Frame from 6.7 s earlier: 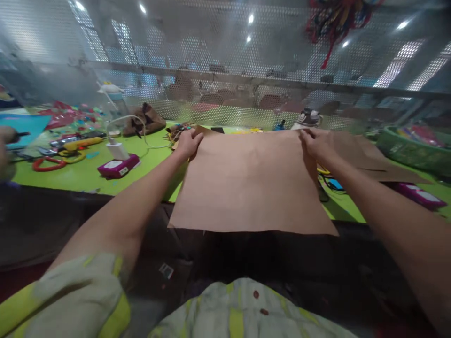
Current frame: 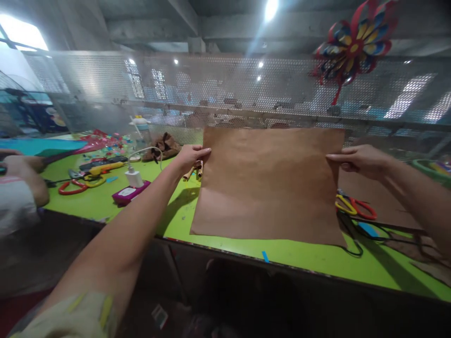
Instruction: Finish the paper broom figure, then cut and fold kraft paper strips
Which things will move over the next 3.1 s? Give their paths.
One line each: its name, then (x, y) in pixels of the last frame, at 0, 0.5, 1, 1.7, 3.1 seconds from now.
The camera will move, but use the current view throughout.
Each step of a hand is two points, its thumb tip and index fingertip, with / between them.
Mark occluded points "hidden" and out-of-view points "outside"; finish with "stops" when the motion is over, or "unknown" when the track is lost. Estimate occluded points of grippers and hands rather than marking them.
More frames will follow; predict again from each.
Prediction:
large kraft paper sheet: (269, 184) (279, 139) (278, 234) (265, 214) (263, 211)
left hand: (212, 151)/(210, 153) (184, 127)/(186, 128) (196, 247)/(202, 242) (198, 230)/(212, 223) (205, 210)/(201, 210)
right hand: (327, 158)/(330, 161) (405, 149)/(393, 146) (373, 268)/(358, 255) (351, 249)/(334, 245) (341, 231)/(358, 246)

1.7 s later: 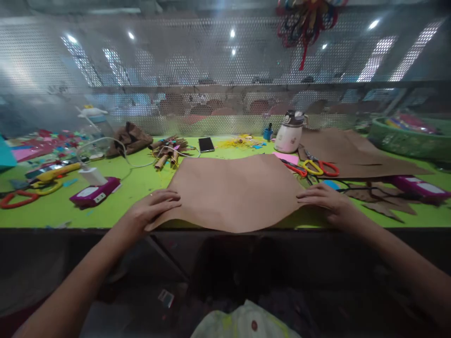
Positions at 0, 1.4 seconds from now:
left hand: (168, 218)/(184, 209) (176, 198)/(174, 199)
right hand: (313, 207)/(299, 207) (305, 193)/(320, 203)

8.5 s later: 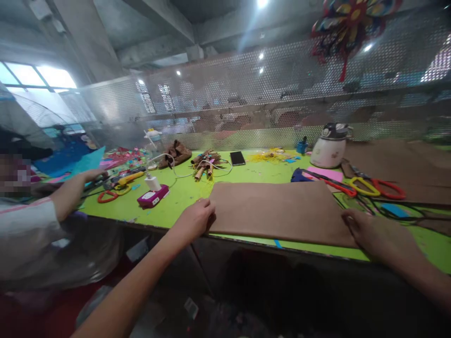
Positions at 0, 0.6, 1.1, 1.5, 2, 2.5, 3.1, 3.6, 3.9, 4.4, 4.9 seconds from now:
large kraft paper sheet: (276, 209) (275, 211) (272, 209) (269, 209) (271, 209) (267, 207) (264, 207) (262, 206) (260, 205) (271, 215) (273, 214)
left hand: (216, 213)/(213, 217) (237, 257)/(235, 221) (251, 260)/(240, 226) (260, 268)/(258, 227) (256, 265)/(259, 228) (260, 261)/(260, 228) (271, 268)/(264, 233) (269, 264)/(263, 231) (269, 264)/(263, 232) (238, 272)/(228, 235) (210, 256)/(205, 230)

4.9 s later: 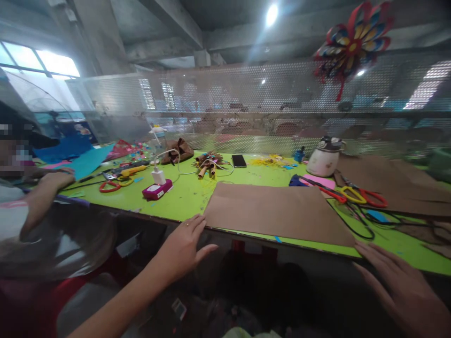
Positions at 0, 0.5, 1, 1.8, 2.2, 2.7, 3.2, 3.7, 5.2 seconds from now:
large kraft paper sheet: (275, 210) (267, 201) (256, 201) (256, 201) (258, 200) stops
red and black utility knife: (326, 191) (326, 191) (326, 191) (366, 187) (371, 217) (383, 238) (385, 240) (390, 245) (380, 244)
left hand: (216, 245)/(210, 222) (244, 219)/(236, 211) (289, 203)/(282, 199) (316, 210)/(306, 202) (307, 198)/(301, 199) (321, 203)/(321, 198) (326, 214)/(328, 217) stops
right hand: (361, 274)/(357, 248) (330, 256)/(337, 237) (348, 202)/(344, 199) (360, 188)/(350, 181) (380, 220)/(361, 214) (405, 247)/(381, 235) (400, 247)/(375, 234) (414, 258)/(388, 242) (403, 255)/(377, 242)

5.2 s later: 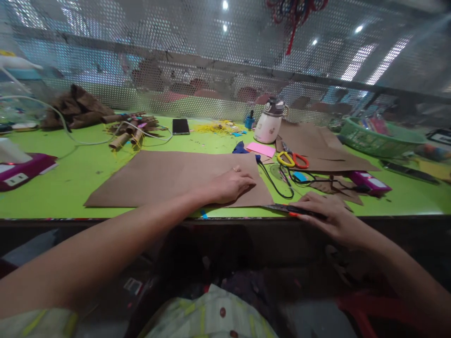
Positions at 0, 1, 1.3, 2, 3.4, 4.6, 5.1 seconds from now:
red and black utility knife: (290, 210) (276, 211) (272, 211) (276, 209) (274, 213) (264, 215) (254, 219)
right hand: (303, 217)/(288, 208) (288, 217)/(276, 210) (283, 217)/(274, 212) (286, 215)/(276, 207) (278, 217)/(268, 208) (270, 222)/(259, 214) (260, 225)/(249, 218)

